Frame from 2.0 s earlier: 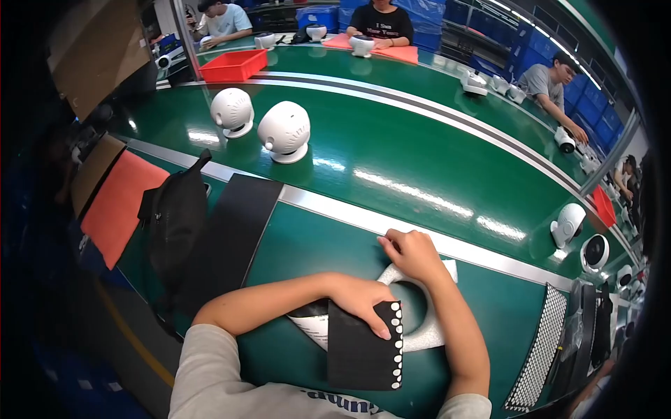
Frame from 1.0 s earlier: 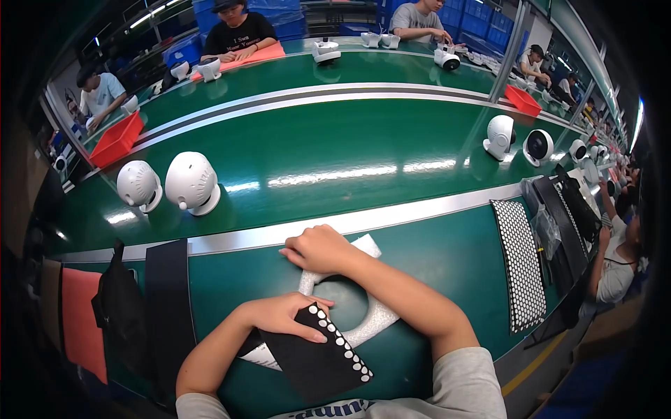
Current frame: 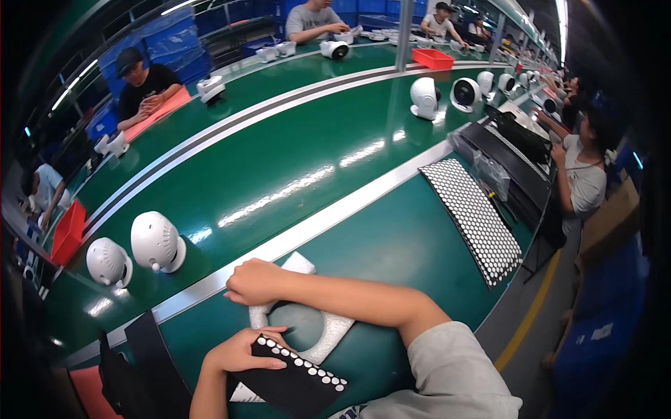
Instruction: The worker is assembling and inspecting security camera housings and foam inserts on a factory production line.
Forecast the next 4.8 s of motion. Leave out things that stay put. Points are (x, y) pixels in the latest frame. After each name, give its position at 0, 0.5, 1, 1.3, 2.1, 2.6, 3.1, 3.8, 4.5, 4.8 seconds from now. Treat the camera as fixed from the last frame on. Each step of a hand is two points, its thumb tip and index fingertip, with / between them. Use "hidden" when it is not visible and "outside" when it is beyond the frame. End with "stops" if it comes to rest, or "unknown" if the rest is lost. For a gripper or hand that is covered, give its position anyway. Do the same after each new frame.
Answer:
black sheet of adhesive pads with white dots: (294, 379) (294, 377) (303, 375) (308, 375) (315, 361) (310, 373) (302, 371) (232, 381) (214, 360) (231, 348)
white security camera with black face: (108, 263) (108, 263) (108, 263) (108, 263) (108, 263) (166, 215) (176, 224) (293, 290) (292, 320) (305, 292)
left hand: (282, 366)/(288, 358) (282, 368)/(291, 357) (290, 367)/(295, 358) (298, 365)/(303, 349) (316, 354)/(320, 333) (310, 364)/(315, 343) (299, 364)/(301, 334) (190, 377)/(186, 362) (173, 349)/(174, 318) (175, 329)/(173, 304)
right hand: (230, 296)/(246, 290) (231, 296)/(246, 291) (237, 295)/(254, 288) (241, 297)/(259, 289) (175, 280)/(163, 270) (174, 268)/(171, 246) (178, 258)/(173, 250) (309, 266)/(295, 277) (308, 311)/(320, 271) (268, 363)/(240, 313)

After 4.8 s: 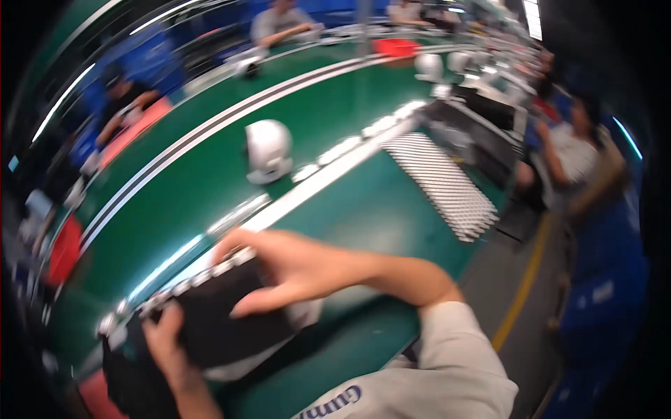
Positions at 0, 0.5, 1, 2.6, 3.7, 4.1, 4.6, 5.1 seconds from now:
black sheet of adhesive pads with white dots: (215, 312) (224, 340) (222, 328) (218, 331) (221, 322) (219, 325) (247, 368) (243, 356)
white security camera with black face: (299, 312) (299, 312) (299, 312) (299, 312) (299, 312) (299, 312) (264, 301) (260, 312)
left hand: (164, 302)/(163, 282) (220, 340)/(205, 322) (208, 330)/(197, 325) (192, 328)/(178, 323) (217, 319)/(209, 311) (212, 319)/(206, 315) (254, 382)/(269, 370) (253, 377)/(269, 363)
right hand: (245, 314)/(218, 267) (249, 326)/(256, 306) (244, 304)/(239, 282) (264, 310)/(239, 289) (273, 291)/(249, 288) (271, 294)/(260, 296) (278, 304)/(255, 271) (257, 301)/(240, 284)

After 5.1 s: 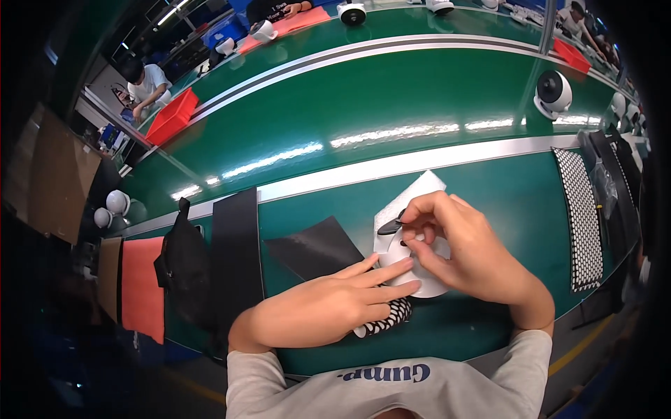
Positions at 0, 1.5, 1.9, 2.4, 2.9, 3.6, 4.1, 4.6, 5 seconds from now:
black sheet of adhesive pads with white dots: (354, 293) (350, 280) (363, 286) (364, 288) (365, 290) (381, 287) (389, 294) (386, 272) (387, 276)
white security camera with black face: (411, 257) (422, 241) (422, 229) (422, 250) (422, 249) (427, 230) stops
left hand: (351, 319)/(380, 313) (369, 315)/(388, 301) (361, 321)/(381, 315) unknown
right hand: (417, 244)/(414, 218) (401, 281)/(390, 259) (428, 278)/(409, 236) (458, 221)/(459, 217) (461, 252)/(454, 230) (417, 295)/(436, 277) (426, 288)/(431, 273) (419, 254)/(409, 232) (413, 259)/(403, 245)

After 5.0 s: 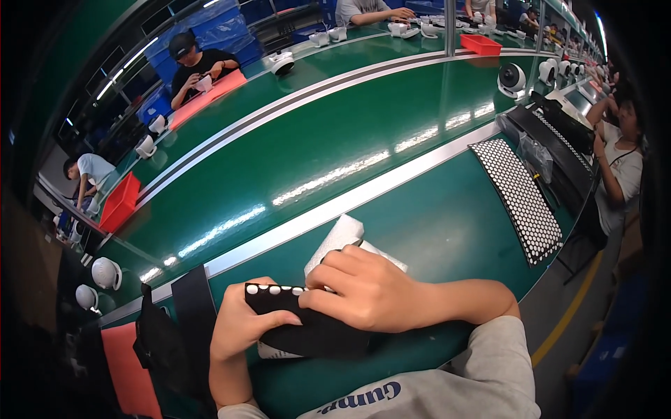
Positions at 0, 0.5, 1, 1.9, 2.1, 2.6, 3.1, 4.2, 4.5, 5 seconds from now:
black sheet of adhesive pads with white dots: (309, 323) (303, 329) (307, 361) (299, 344) (292, 346) (287, 355) (287, 348) (318, 337) (321, 340) (323, 344)
white security camera with black face: (333, 259) (333, 259) (346, 278) (336, 283) (338, 284) (340, 286) (336, 282) (364, 284) (369, 281) (359, 275)
small round black pad: hidden (304, 275) (324, 286) (352, 299) (350, 318) (349, 313) hidden hidden hidden hidden
left hand: (300, 316)/(284, 307) (290, 329)/(281, 317) (314, 391)/(337, 352) (311, 364)/(304, 363) (311, 367)/(303, 366) (313, 365)/(308, 362) (309, 363)/(305, 360) (320, 340)/(326, 331) (323, 343)/(330, 336) (326, 356)/(332, 345)
right hand: (326, 304)/(312, 296) (326, 324)/(314, 273) (360, 322)/(331, 294) (373, 317)/(357, 293) (368, 331)/(353, 308) (368, 324)/(352, 304) (364, 324)/(355, 312) (345, 353)/(356, 350) (351, 353)/(359, 349) (357, 374)/(355, 346)

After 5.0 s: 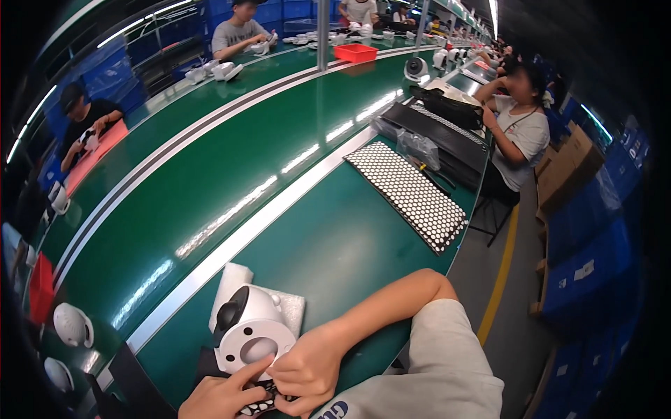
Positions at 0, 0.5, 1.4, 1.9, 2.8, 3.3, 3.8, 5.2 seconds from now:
black sheet of adhesive pads with white dots: (254, 398) (264, 398) (259, 393) (255, 398) (248, 388) (244, 383) (244, 403) outside
white security camera with black face: (252, 330) (256, 333) (260, 326) (261, 335) (268, 334) (273, 329) (241, 349) (155, 214)
left hand: (262, 408)/(262, 397) (269, 414)/(277, 402) (259, 409)/(265, 403) (259, 409)/(267, 400) (269, 407)/(268, 404) (261, 398)/(264, 394) outside/(251, 418) outside
right hand: (299, 416)/(282, 393) (311, 386)/(295, 399) (283, 364)/(278, 378) (286, 371)/(281, 378) (302, 337)/(293, 335) (308, 337)/(287, 336) (212, 357)/(198, 315) (200, 240)/(211, 223)

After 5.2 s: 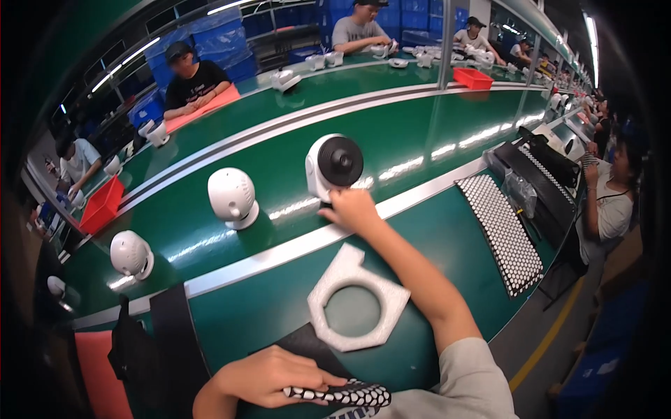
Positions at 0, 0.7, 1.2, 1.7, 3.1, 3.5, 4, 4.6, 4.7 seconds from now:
black sheet of adhesive pads with white dots: (327, 382) (309, 349) (309, 343) (300, 350) (289, 358) (296, 356) (299, 358) (294, 358) (292, 359)
white security camera with black face: (333, 168) (344, 151) (345, 148) (341, 148) (375, 129) stops
left hand: (315, 396)/(321, 391) (301, 327)/(305, 319) (303, 323)/(310, 315) (292, 328)/(301, 323) (280, 336)/(290, 329) (288, 334)/(297, 324) (292, 337)/(296, 331) (288, 335)/(290, 330) (286, 336)/(288, 332)
right hand: (324, 212)/(339, 201) (334, 183)/(342, 183) (360, 174)/(362, 179) (357, 167)/(362, 168) (407, 151)/(411, 151) (355, 298)/(337, 304) outside/(389, 403) outside/(425, 400) outside/(424, 399)

